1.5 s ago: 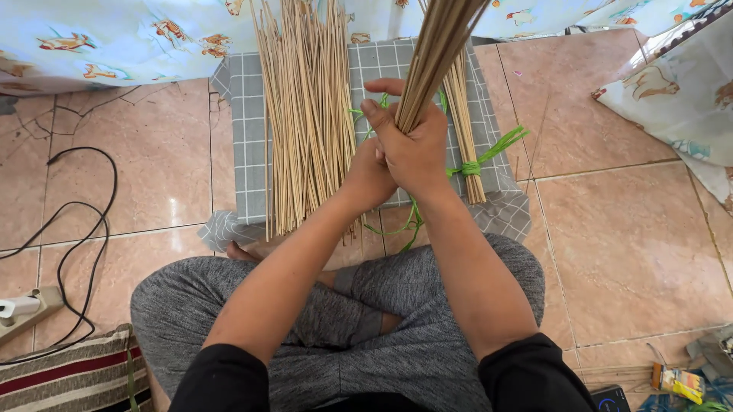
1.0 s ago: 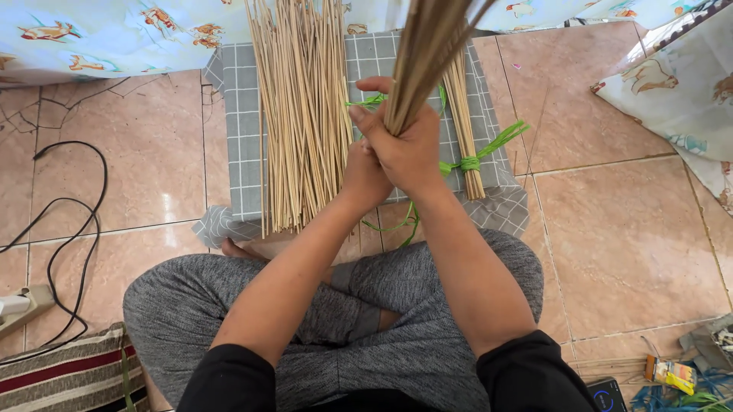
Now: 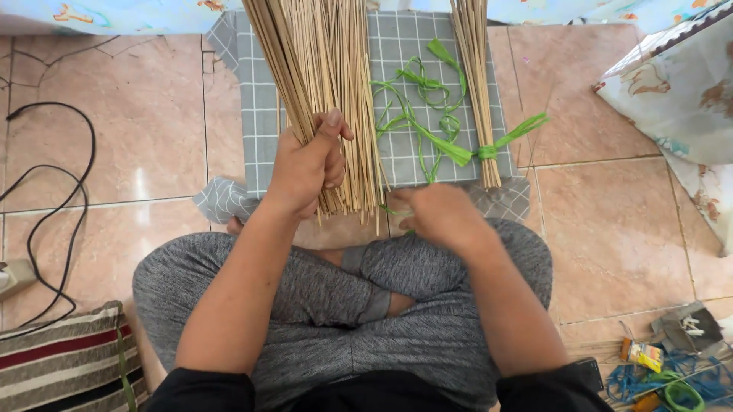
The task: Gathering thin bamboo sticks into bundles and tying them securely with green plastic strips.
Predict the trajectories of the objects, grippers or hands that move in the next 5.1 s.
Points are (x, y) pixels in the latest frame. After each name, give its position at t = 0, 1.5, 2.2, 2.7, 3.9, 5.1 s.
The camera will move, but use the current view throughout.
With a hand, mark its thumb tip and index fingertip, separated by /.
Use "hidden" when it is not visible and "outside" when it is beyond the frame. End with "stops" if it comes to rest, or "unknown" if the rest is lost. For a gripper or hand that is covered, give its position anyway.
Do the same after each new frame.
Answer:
bundle of thin bamboo sticks: (283, 71) (301, 2) outside (246, 2) (262, 9) (284, 33)
green plastic strip: (401, 206) (402, 145) (405, 153) (377, 169) stops
left hand: (330, 111)/(347, 139) (363, 97)/(383, 115) (381, 77)/(381, 87) (265, 121)/(255, 128) (277, 118)/(259, 124) (285, 117)/(272, 120)
right hand: (406, 220)/(397, 193) (432, 185)/(421, 181) (407, 172)/(404, 141) (489, 83)/(484, 78) (437, 129)/(464, 99) (433, 129)/(458, 98)

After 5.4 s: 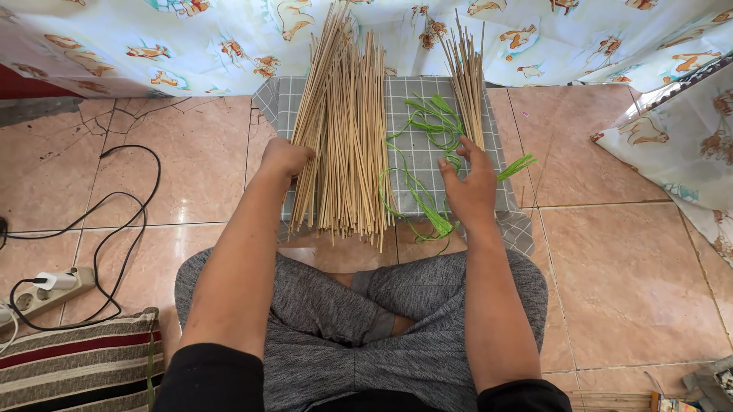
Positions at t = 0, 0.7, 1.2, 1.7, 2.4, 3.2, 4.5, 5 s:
bundle of thin bamboo sticks: (317, 103) (316, 101) (294, 95) (284, 114) (292, 102) (496, 42) (492, 66) (499, 54)
left hand: (312, 154)/(301, 153) (318, 150)/(317, 158) (300, 147)/(303, 157) (299, 161)/(297, 169) (323, 160)/(327, 161) (435, 163)/(435, 170) (440, 168)/(432, 181) (452, 162)/(428, 169)
right hand: (440, 164)/(461, 140) (435, 164)/(454, 140) (434, 163)/(452, 140) (430, 165)/(448, 141) (429, 157)/(445, 135) (404, 127)/(433, 85) (420, 126)/(417, 117) (439, 77)/(433, 62)

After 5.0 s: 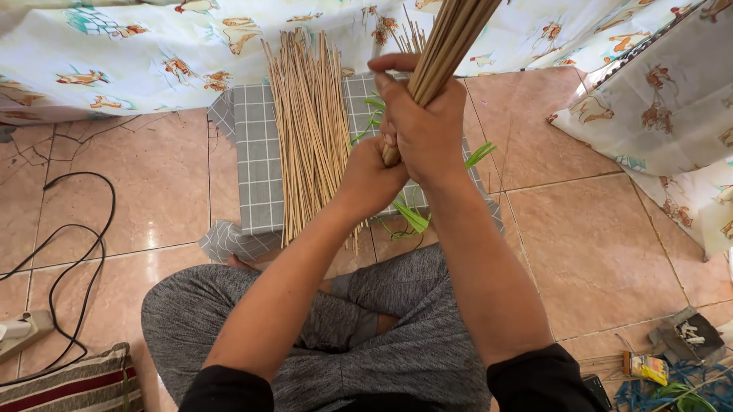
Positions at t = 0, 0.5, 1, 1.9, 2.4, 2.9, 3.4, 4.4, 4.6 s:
bundle of thin bamboo sticks: (441, 55) (232, 104) (259, 118) (214, 117) (249, 111) (384, 107) (220, 106) (177, 142) (197, 122)
green plastic strip: (392, 227) (367, 207) (375, 186) (392, 164) (336, 208) (389, 296) (389, 286) (373, 281) (360, 284)
left hand: (410, 165)/(387, 175) (287, 137)/(291, 178) (306, 160)/(325, 184) (284, 153)/(298, 155) (303, 162)/(316, 174) (376, 213)/(366, 237) (277, 137)/(307, 165) (290, 166)/(329, 152) (317, 178)/(347, 162)
right hand: (383, 84)/(375, 69) (367, 198)/(370, 188) (383, 178)/(380, 177) (499, 162)/(496, 146) (455, 157)/(450, 139) (369, 181)/(365, 178) (390, 172)/(386, 156) (335, 231)/(336, 207) (328, 239)/(336, 225)

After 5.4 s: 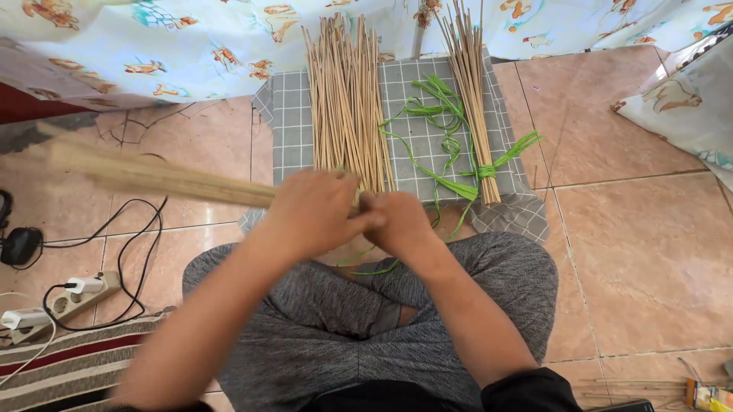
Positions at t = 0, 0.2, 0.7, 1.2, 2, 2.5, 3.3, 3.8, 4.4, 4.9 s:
bundle of thin bamboo sticks: (206, 187) (200, 229) (233, 243) (236, 246) (252, 233) (201, 251) (177, 260) (189, 255) (197, 287) (334, 220)
green plastic strip: (372, 270) (351, 199) (371, 212) (365, 150) (341, 164) (365, 214) (347, 202) (366, 219) (392, 261) (350, 207)
left hand: (377, 220)/(349, 192) (367, 238)/(337, 241) (337, 202)/(322, 230) (350, 174)/(330, 218) (352, 166)/(356, 172) (355, 238)/(343, 230) (339, 217)/(325, 216) (366, 231)/(346, 225) (379, 286)/(357, 287) (337, 230)/(335, 225)
right hand: (369, 217)/(377, 220) (357, 227)/(367, 224) (392, 192)/(384, 171) (387, 185)/(375, 166) (366, 190)/(360, 189) (367, 174)/(359, 177) (361, 239)/(367, 251) (403, 249)/(402, 263) (388, 238)/(384, 246) (369, 267)/(366, 278)

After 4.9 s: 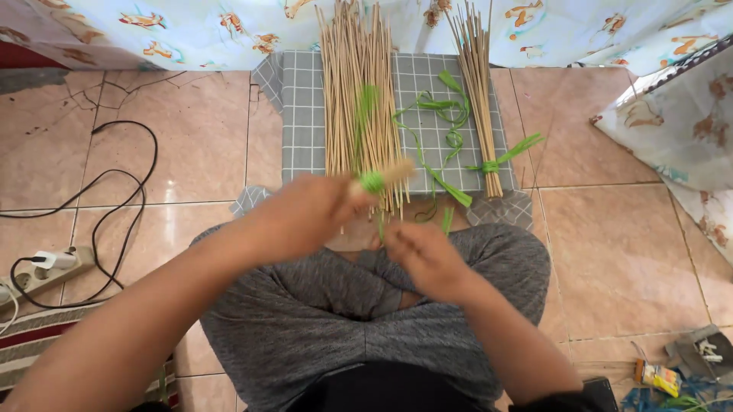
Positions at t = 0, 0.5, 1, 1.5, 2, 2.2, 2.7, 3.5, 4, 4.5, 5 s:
bundle of thin bamboo sticks: (357, 195) (178, 257) (192, 262) (352, 203) (264, 311) (307, 313) (322, 304) (329, 273) (327, 278) (333, 277) (337, 280)
green plastic strip: (371, 182) (357, 203) (366, 227) (367, 196) (368, 197) (362, 187) (366, 179) (374, 171) (368, 169) (375, 181) (381, 186)
left hand: (366, 204)/(354, 200) (353, 219)/(323, 209) (356, 245)/(336, 236) (371, 210)/(347, 229) (366, 202)/(368, 228) (370, 193)/(370, 217) (364, 184)/(368, 169) (382, 186)/(376, 182) (370, 175)/(368, 168) (379, 190)/(387, 187) (375, 188)/(379, 203)
right hand: (386, 245)/(380, 255) (398, 258)/(385, 255) (406, 235)/(397, 228) (391, 240)/(378, 237) (374, 218)/(376, 230) (372, 205)/(377, 212) (370, 187)/(379, 193) (376, 176)/(377, 169) (371, 184)/(376, 159) (381, 175)/(374, 173) (388, 200)/(395, 176)

